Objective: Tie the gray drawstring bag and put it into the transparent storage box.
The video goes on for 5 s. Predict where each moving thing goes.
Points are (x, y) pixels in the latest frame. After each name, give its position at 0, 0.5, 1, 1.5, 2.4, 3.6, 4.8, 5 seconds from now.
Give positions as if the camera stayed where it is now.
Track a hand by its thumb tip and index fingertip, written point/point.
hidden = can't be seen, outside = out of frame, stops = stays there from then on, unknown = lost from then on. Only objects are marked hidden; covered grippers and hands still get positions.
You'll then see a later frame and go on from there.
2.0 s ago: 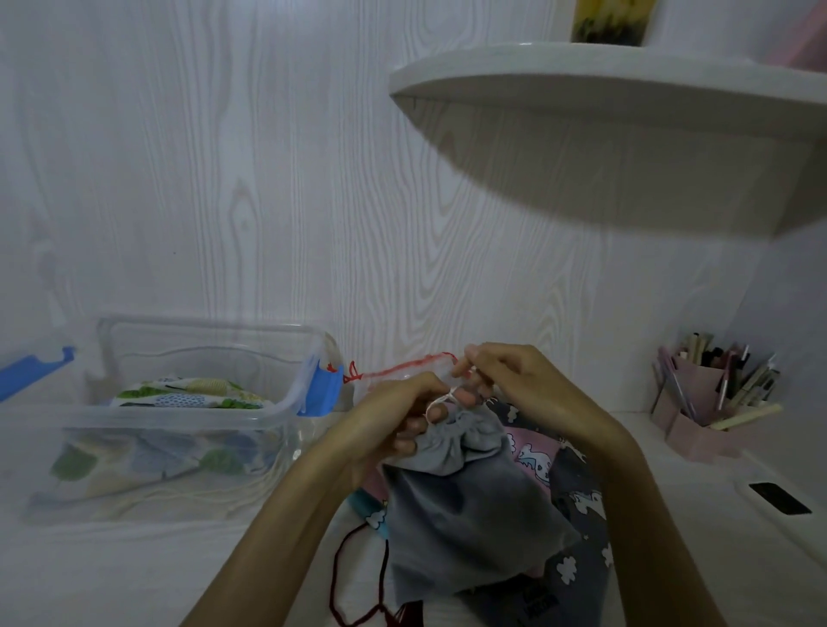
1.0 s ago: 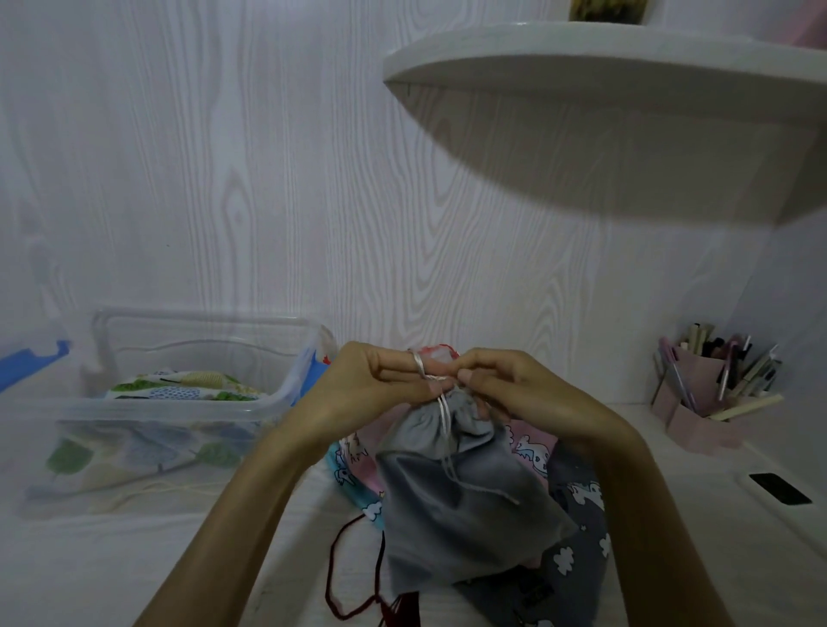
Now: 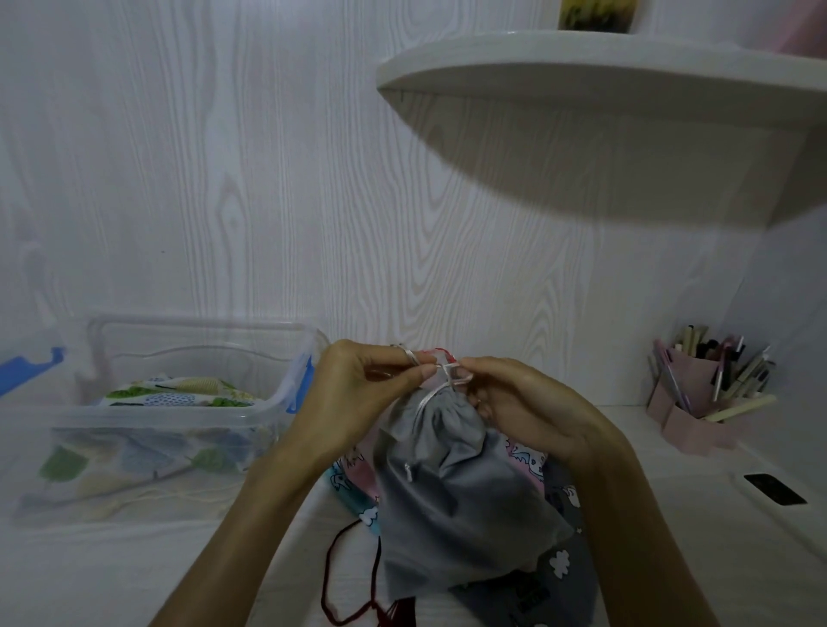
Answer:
left hand: (430, 369)/(435, 352) (429, 366)/(442, 354) (411, 367)/(414, 380) (421, 353)/(445, 358) (449, 385)/(471, 409) (450, 405)/(447, 390) (434, 377)/(427, 366) (420, 385)/(427, 370)
right hand: (444, 362)/(425, 380) (510, 308)/(500, 323) (501, 331)/(502, 351) (482, 339)/(489, 362) (462, 351)/(445, 355) (444, 397)/(421, 381) (435, 384)/(426, 379) (450, 389)/(446, 387)

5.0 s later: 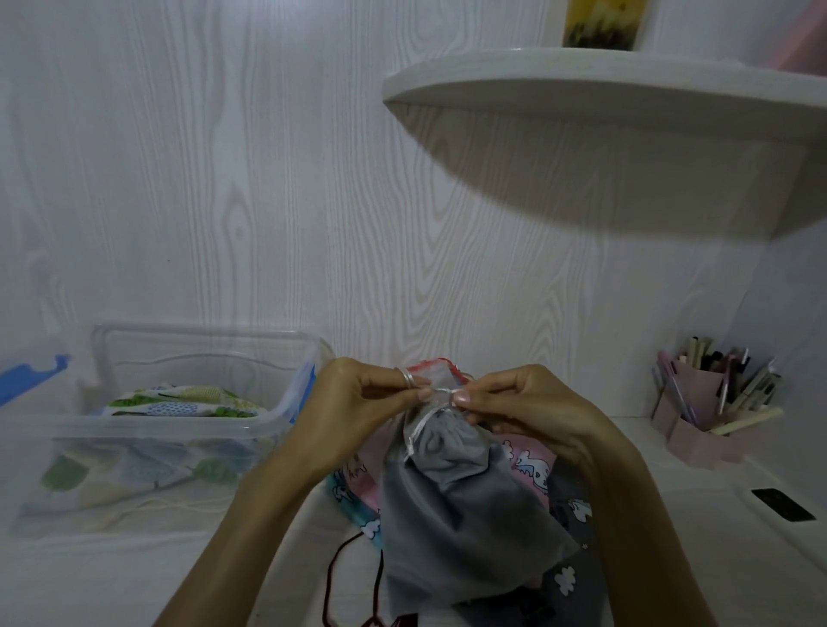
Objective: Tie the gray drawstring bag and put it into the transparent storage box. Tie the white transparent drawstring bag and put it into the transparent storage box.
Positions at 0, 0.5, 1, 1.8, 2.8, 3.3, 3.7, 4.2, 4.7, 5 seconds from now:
gray drawstring bag: (463, 515) (468, 520) (468, 519) (387, 493) (136, 405) (160, 417) stops
white translucent bag with red drawstring: (434, 374) (434, 374) (434, 374) (434, 374) (434, 374) (434, 374) (417, 438) (433, 427) (435, 443) (438, 440)
left hand: (424, 396)/(431, 381) (425, 389)/(421, 396) (432, 386)/(430, 394) (392, 311)/(398, 268) (133, 373)/(128, 359) (263, 288)/(270, 293) (374, 394)/(377, 368) (393, 342)/(399, 335) (379, 375)/(376, 371) (361, 361)/(360, 386)
right hand: (454, 401)/(450, 399) (487, 416)/(485, 413) (460, 441)/(450, 375) (385, 322)/(398, 289) (234, 392)/(230, 394) (395, 347)/(371, 350) (443, 397)/(420, 343) (454, 375)/(459, 363) (486, 392)/(479, 374) (507, 399)/(507, 398)

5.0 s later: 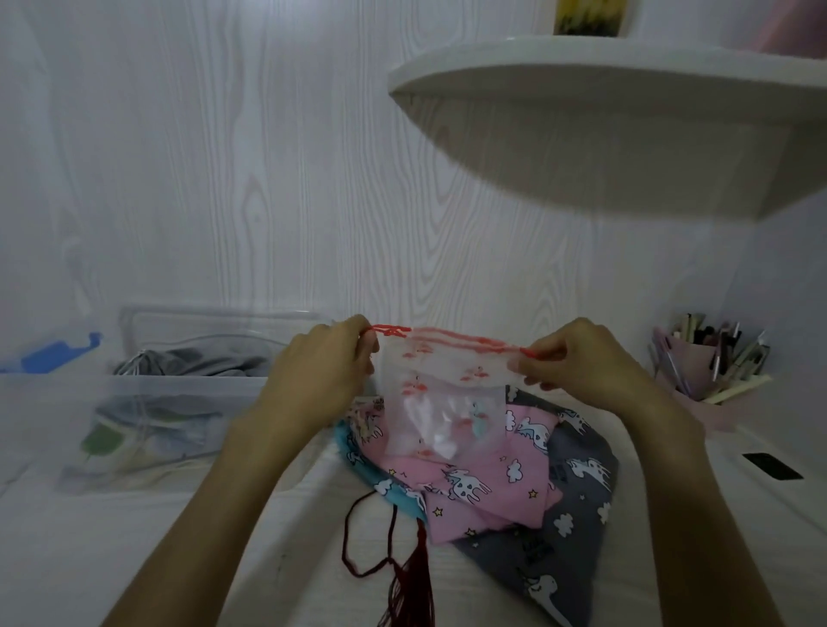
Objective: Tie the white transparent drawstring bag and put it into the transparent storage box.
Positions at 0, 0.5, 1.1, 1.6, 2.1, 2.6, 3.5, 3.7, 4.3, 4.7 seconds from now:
white translucent bag with red drawstring: (445, 398) (461, 378) (459, 390) (457, 395) (454, 391) (449, 408) (442, 428) (448, 433) (443, 440) (475, 443)
left hand: (372, 329)/(371, 353) (373, 296)/(404, 303) (330, 311)/(325, 307) (297, 301)/(288, 301) (351, 272)/(354, 277) (364, 276)/(370, 286) (478, 394)/(475, 362) (464, 356)/(479, 364) (462, 372)/(473, 384) (504, 417)/(514, 422)
right hand: (507, 362)/(508, 363) (557, 301)/(543, 311) (607, 320)/(618, 326) (612, 351)/(624, 352) (546, 341)/(552, 317) (506, 347)/(493, 336) (476, 286)/(463, 339) (479, 291)/(460, 338) (535, 371)/(565, 412) (429, 343)/(455, 389)

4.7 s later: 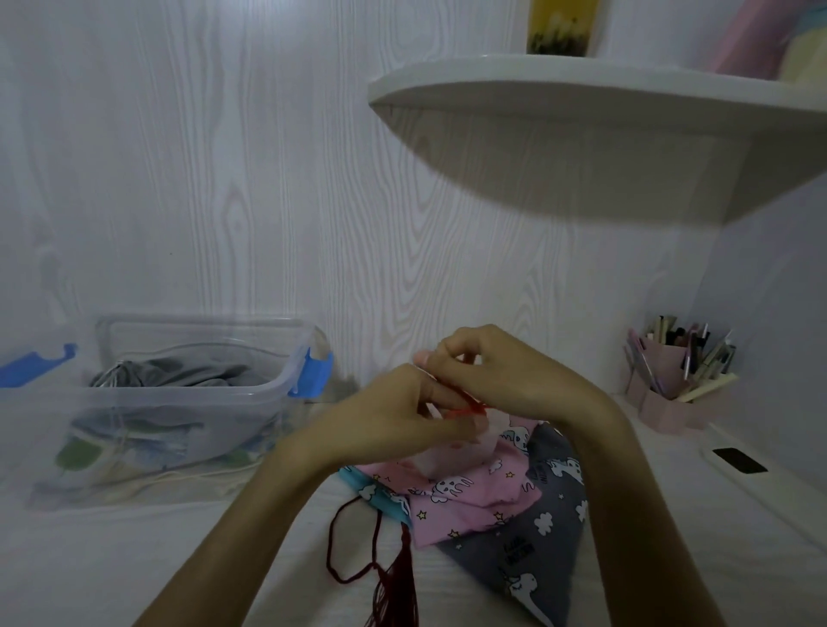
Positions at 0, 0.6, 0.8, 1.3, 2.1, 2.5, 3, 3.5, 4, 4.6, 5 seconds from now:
white translucent bag with red drawstring: (455, 446) (439, 429) (438, 428) (429, 428) (434, 431) (434, 428) (433, 419) (431, 417) (432, 406) (439, 415) (442, 413)
left hand: (483, 420)/(492, 424) (444, 375)/(454, 399) (435, 367)/(445, 394) (429, 377)/(438, 363) (426, 354)/(426, 339) (420, 349)/(425, 330) (406, 338)/(415, 323) (399, 329)/(419, 329) (366, 320)/(391, 327) (376, 332)/(391, 343) (367, 338)/(383, 353)
right hand: (409, 349)/(435, 395) (451, 374)/(427, 374) (451, 374)/(449, 371) (451, 356)/(436, 334) (423, 372)/(408, 382) (418, 366)/(405, 367) (455, 331)/(468, 355) (494, 314)/(471, 287) (542, 321)/(574, 354) (511, 318)/(523, 358) (519, 302)/(538, 329)

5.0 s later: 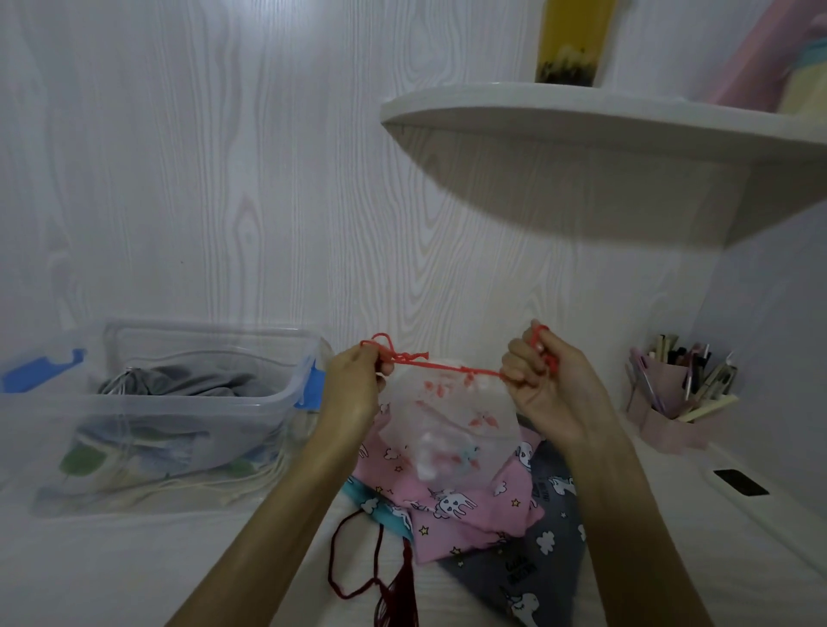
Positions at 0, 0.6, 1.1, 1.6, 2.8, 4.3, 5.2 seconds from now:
white translucent bag with red drawstring: (447, 429) (447, 434) (460, 440) (472, 458) (456, 442) (450, 444) (457, 440)
left hand: (374, 352)/(390, 367) (441, 333)/(441, 353) (457, 359)/(468, 363) (470, 434)/(482, 436) (450, 382)/(453, 374) (455, 365)/(440, 360) (427, 382)/(418, 381)
right hand: (525, 320)/(544, 348) (455, 346)/(439, 360) (476, 335)/(483, 354) (543, 376)/(558, 423) (467, 399)/(464, 391) (449, 375)/(428, 369) (500, 382)/(495, 391)

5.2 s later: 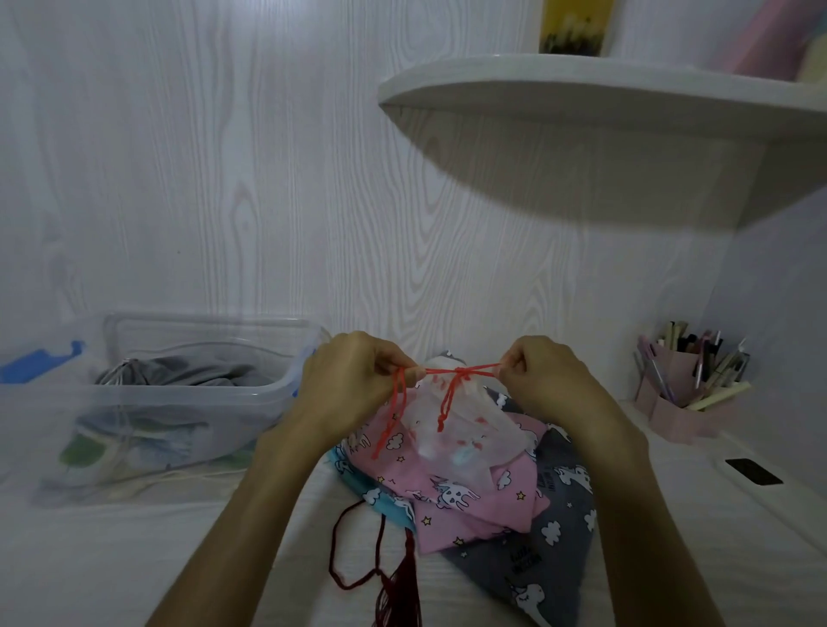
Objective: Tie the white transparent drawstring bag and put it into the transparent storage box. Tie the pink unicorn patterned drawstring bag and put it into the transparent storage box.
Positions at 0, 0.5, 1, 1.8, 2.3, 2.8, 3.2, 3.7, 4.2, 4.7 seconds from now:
white translucent bag with red drawstring: (459, 429) (458, 430) (437, 430) (280, 334) (180, 237) (185, 409) (195, 418) stops
pink unicorn drawstring bag: (454, 487) (454, 487) (454, 487) (454, 487) (454, 487) (454, 487) (454, 487) (444, 459) (442, 461) (454, 467)
left hand: (428, 370)/(419, 370) (438, 361)/(434, 358) (380, 376)/(404, 374) (266, 261)/(268, 257) (146, 197)/(121, 199) (140, 355)/(157, 335) (164, 326)/(170, 299) (369, 425)/(381, 413) (399, 415)/(381, 440) (394, 418)/(388, 425)
right hand: (504, 370)/(499, 379) (466, 397)/(460, 356) (443, 434)/(422, 352) (295, 273)/(288, 263) (282, 250)/(277, 229) (251, 360)/(229, 352) (262, 337)/(247, 338) (449, 467)/(437, 437) (442, 492)/(435, 488) (443, 408)/(429, 402)

